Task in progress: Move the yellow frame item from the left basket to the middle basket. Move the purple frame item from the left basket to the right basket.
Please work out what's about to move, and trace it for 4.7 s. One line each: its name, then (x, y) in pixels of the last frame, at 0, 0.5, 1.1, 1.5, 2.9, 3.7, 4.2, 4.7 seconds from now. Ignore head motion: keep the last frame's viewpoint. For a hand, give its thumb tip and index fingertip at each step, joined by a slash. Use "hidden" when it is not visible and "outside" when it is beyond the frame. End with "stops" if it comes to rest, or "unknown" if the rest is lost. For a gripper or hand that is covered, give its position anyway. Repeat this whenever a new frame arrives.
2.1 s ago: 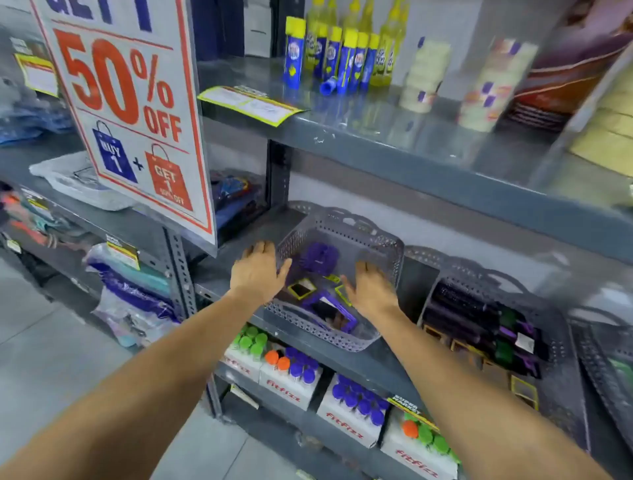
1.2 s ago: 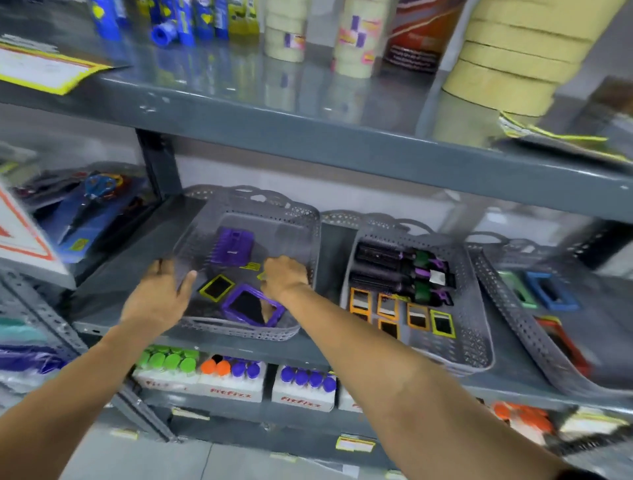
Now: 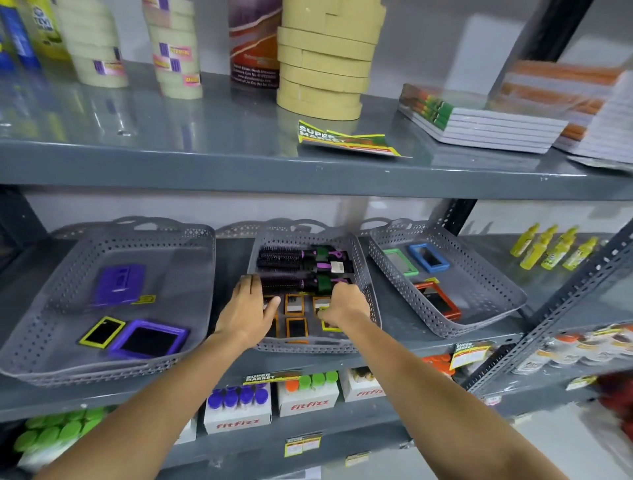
small yellow-framed mirror: (102, 332) (102, 332) (102, 332) (102, 332) (344, 311) (349, 330) stops
purple-framed mirror: (149, 340) (149, 340) (149, 340) (149, 340) (149, 340) (149, 340) (149, 340) (122, 343)
left hand: (275, 295)/(255, 275) (275, 297)/(255, 275) (166, 283)/(132, 265) (35, 326)/outside (269, 295)/(248, 282) (268, 299)/(247, 282) (173, 289)/(144, 279) (50, 342)/outside
right hand: (325, 314)/(334, 310) (328, 327)/(329, 321) (229, 272)/(253, 267) (87, 330)/(132, 301) (347, 324)/(346, 299) (360, 326)/(356, 321) (245, 281)/(263, 269) (134, 356)/(155, 332)

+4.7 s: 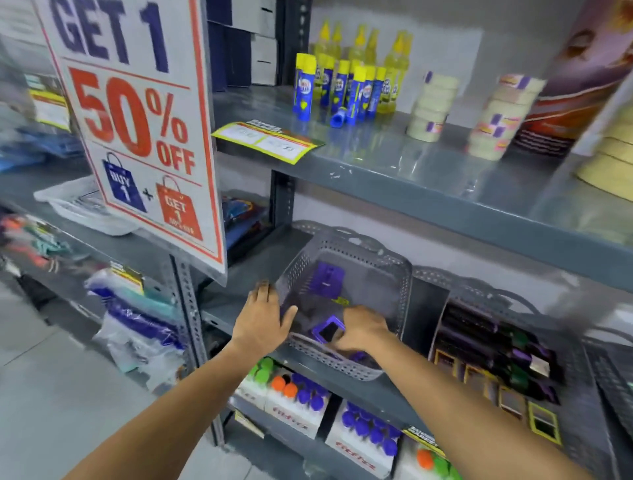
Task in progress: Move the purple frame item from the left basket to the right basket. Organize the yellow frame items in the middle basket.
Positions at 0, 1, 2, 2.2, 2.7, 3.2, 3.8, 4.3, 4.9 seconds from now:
purple-framed mirror: (332, 333) (556, 353) outside outside outside stops
purple-framed mirror: (327, 279) (327, 279) (327, 279) (327, 279) (327, 279) (327, 279) (327, 279) (334, 284) (372, 274)
left hand: (293, 306)/(268, 284) (518, 378)/(467, 338) outside outside outside (470, 354)/(433, 312) (327, 324)/(307, 318) (319, 326)/(306, 326) (373, 354)/(355, 320)
right hand: (328, 345)/(347, 334) (535, 348)/(560, 360) outside outside outside (518, 339)/(542, 349) (349, 287)/(364, 279) (312, 295)/(335, 285) (389, 276)/(387, 281)

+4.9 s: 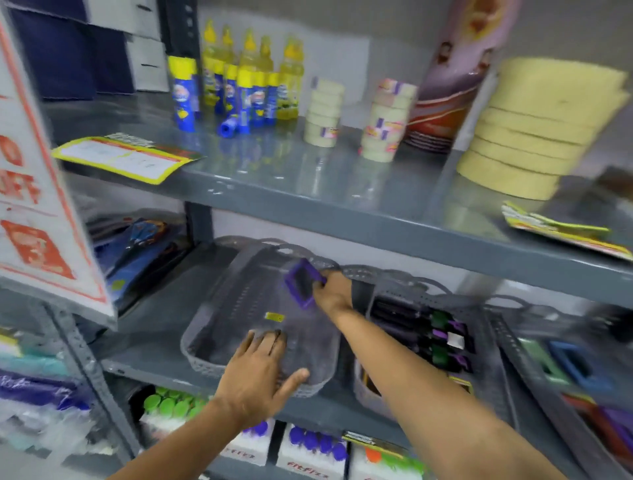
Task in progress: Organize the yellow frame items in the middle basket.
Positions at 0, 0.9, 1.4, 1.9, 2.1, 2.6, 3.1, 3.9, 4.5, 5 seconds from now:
purple-framed mirror: (305, 282) outside outside outside outside outside outside stops
gray perforated basket with colored mirrors: (574, 381) (574, 381) (574, 381) (574, 381) (574, 381) (574, 381) (594, 403) (600, 407) (621, 408) (621, 408)
gray perforated basket with hairbrushes: (430, 351) (430, 351) (430, 351) (430, 351) (430, 351) (430, 351) (430, 351) (430, 351) (430, 351) (435, 365)
left hand: (304, 370)/(286, 335) outside/(621, 423) outside/(630, 424) outside/(627, 427) outside/(625, 425) outside/(624, 425) outside/(587, 400) (600, 439)/(565, 399) (560, 404)/(535, 373) (386, 328)/(376, 316)
right hand: (319, 282)/(319, 287) outside outside outside outside outside outside outside outside (515, 382)/(522, 389)

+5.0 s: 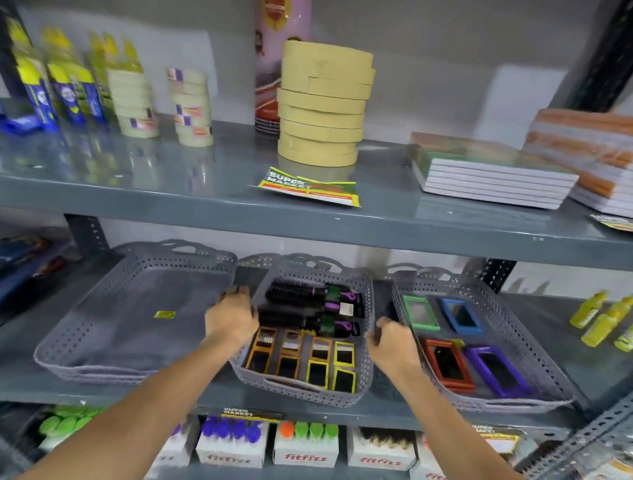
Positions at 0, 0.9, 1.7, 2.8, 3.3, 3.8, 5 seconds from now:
left hand: (253, 305)/(246, 296) (231, 335)/(241, 333) (233, 335)/(242, 324) (271, 325)/(264, 304) (271, 324)/(263, 303) (270, 324)/(263, 303) (258, 327)/(254, 309)
right hand: (369, 332)/(376, 337) (364, 349)/(369, 327) (348, 384)/(344, 370) (326, 362)/(335, 349) (317, 384)/(322, 374) (325, 356)/(321, 353) (382, 343)/(376, 333)

